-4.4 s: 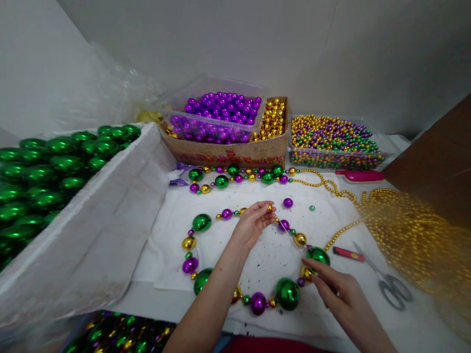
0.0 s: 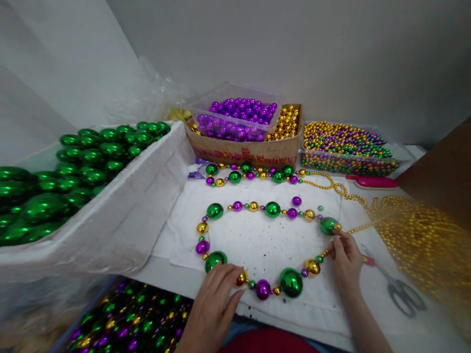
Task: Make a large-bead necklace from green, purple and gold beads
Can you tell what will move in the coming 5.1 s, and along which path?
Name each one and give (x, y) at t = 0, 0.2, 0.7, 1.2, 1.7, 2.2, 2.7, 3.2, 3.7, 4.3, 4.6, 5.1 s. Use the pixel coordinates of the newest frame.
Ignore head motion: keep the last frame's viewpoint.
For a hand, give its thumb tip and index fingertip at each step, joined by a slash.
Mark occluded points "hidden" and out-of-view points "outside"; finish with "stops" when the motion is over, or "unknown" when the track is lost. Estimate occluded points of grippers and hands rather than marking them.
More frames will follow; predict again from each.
left hand: (239, 291)/(243, 271) (232, 283)/(235, 267) (225, 279)/(225, 259) (223, 303)/(223, 283) (200, 284)/(198, 269) (226, 279)/(218, 255) (222, 276)/(219, 254) (222, 280)/(217, 254) (198, 298)/(205, 264) (226, 293)/(236, 278) (241, 306)/(245, 278) (231, 305)/(213, 276)

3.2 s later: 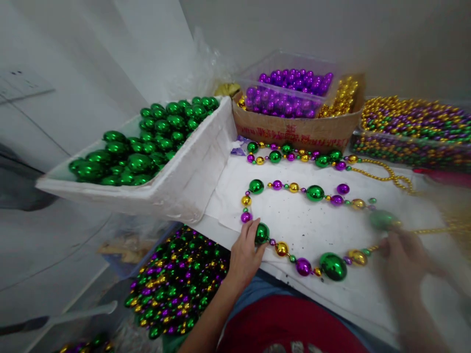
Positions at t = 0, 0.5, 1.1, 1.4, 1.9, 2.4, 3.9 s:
large-bead necklace with gold strand: (332, 267) (332, 266) (331, 260) (332, 262) (331, 264) (329, 263) (346, 250)
long beading needle: hidden hidden (404, 203) hidden hidden hidden (378, 169)
left hand: (262, 242)/(259, 220) (243, 251)/(250, 226) (270, 252)/(280, 242) (282, 266)/(288, 245) (273, 263)/(261, 235) (264, 240)/(257, 219) (394, 188)/(388, 197)

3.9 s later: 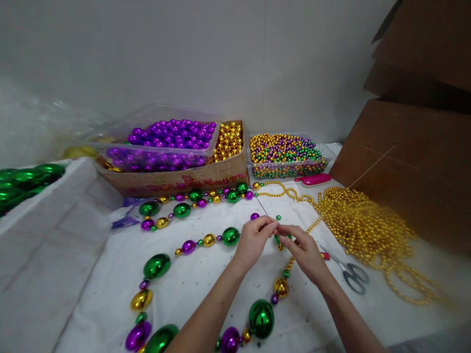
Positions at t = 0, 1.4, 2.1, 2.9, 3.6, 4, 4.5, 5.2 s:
large-bead necklace with gold strand: (261, 319) (260, 309) (258, 309) (256, 312) (257, 312) (258, 311) (259, 309) (259, 314)
long beading needle: (263, 209) (316, 213) (270, 232) (261, 241) (264, 242) (281, 229) (272, 229) (266, 235)
medium purple bead: (255, 217) (255, 217) (249, 210) (243, 213) (255, 223) (286, 243) (281, 248) (277, 254)
small green bead: (278, 217) (278, 217) (278, 217) (278, 217) (278, 217) (278, 218) (264, 212) (256, 215)
left hand: (277, 223)/(278, 230) (282, 258)/(281, 256) (244, 208)/(246, 203) (237, 212)/(240, 209) (251, 222)/(251, 213) (273, 219)/(274, 212) (262, 209)/(266, 208) (252, 211)/(258, 211)
right hand: (282, 237)/(277, 232) (314, 220)/(313, 224) (283, 253)/(277, 256) (272, 268)/(268, 271) (272, 261)/(268, 262) (289, 255)/(285, 256) (286, 259)/(282, 261) (281, 265)/(277, 269)

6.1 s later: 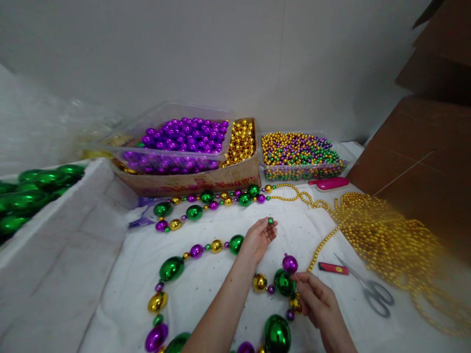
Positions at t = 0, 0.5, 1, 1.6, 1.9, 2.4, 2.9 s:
large-bead necklace with gold strand: (277, 333) (276, 334) (276, 335) (276, 332) (277, 327) (235, 251) (278, 323)
long beading needle: (282, 245) (276, 230) (281, 212) (364, 166) hidden hidden hidden
small gold bead: hidden (291, 252) (290, 265) (277, 263) (257, 250) hidden hidden
medium purple bead: (290, 264) (285, 242) (287, 253) (272, 253) (251, 244) (212, 225) (217, 242)
small green bead: (270, 221) (278, 232) (287, 242) (268, 245) hidden hidden hidden
left hand: (269, 220)/(271, 221) (276, 222)/(277, 224) (280, 203)/(281, 205) (283, 226)/(282, 231) (257, 218)/(254, 221) (214, 196)/(208, 199) (220, 220)/(214, 222)
right hand: (297, 279)/(292, 281) (290, 253)/(288, 249) (287, 229)/(284, 232) (340, 195)/(335, 197) (338, 224)/(336, 228) (324, 235)/(322, 242) (335, 218)/(335, 220)

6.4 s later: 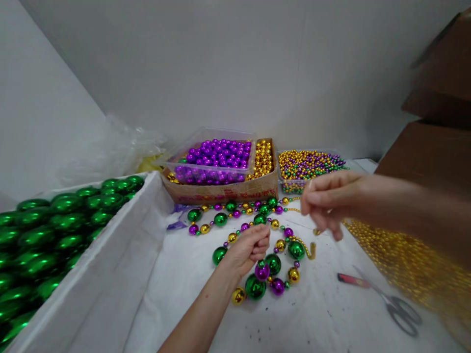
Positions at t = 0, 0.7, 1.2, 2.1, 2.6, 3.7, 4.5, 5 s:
large-bead necklace with gold strand: (294, 251) (305, 245) (268, 264) (307, 318) (306, 316) (306, 314) (305, 311) (298, 316)
medium purple bead: (262, 272) (271, 249) (223, 213) (284, 259) (286, 269) (281, 276) (273, 278) (273, 278)
gray-handled scissors: (391, 303) (391, 303) (391, 303) (374, 283) (397, 299) (349, 262) (390, 300) (386, 306)
left hand: (272, 228)/(265, 235) (286, 214)/(280, 222) (215, 171)/(213, 176) (288, 229)/(278, 233) (284, 237)/(277, 238) (277, 242)/(269, 244) (274, 241)/(269, 248) (276, 241)/(275, 247)
right hand: (303, 204)/(304, 217) (300, 159)/(299, 166) (278, 282)/(274, 272) (400, 304)/(380, 291) (400, 313)/(390, 299) (343, 266)/(341, 261) (374, 277)/(368, 277) (359, 231)/(353, 230)

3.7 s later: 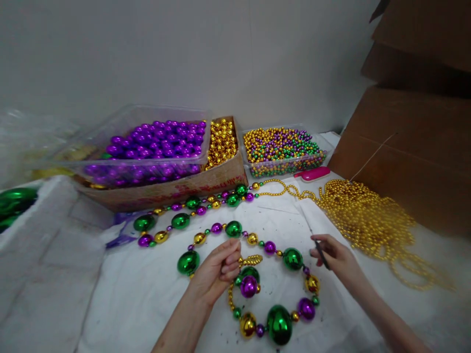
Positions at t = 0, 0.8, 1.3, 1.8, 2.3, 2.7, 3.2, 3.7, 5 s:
large-bead necklace with gold strand: (279, 325) (277, 322) (269, 334) (272, 335) (271, 334) (270, 334) (271, 335) (274, 335) (275, 336)
medium purple bead: (249, 286) (239, 292) (239, 293) (246, 286) (253, 299) (248, 305) (253, 306) (256, 304) (248, 310)
gray-handled scissors: (319, 251) (356, 274) (354, 284) stops
left hand: (241, 246)/(234, 250) (238, 247)/(233, 256) (240, 247)/(240, 253) (246, 251)/(248, 257) (265, 255)/(262, 264) (263, 254)/(261, 264) (266, 261)/(263, 269) (269, 266)/(267, 270) (260, 271)/(259, 276)
right hand: (314, 251)/(312, 244) (341, 249)/(335, 250) (327, 210)/(321, 210) (244, 262)/(247, 266) (264, 268)/(261, 277) (268, 258)/(272, 266) (264, 270)/(261, 278) (270, 264)/(271, 274) (262, 270)/(266, 279)

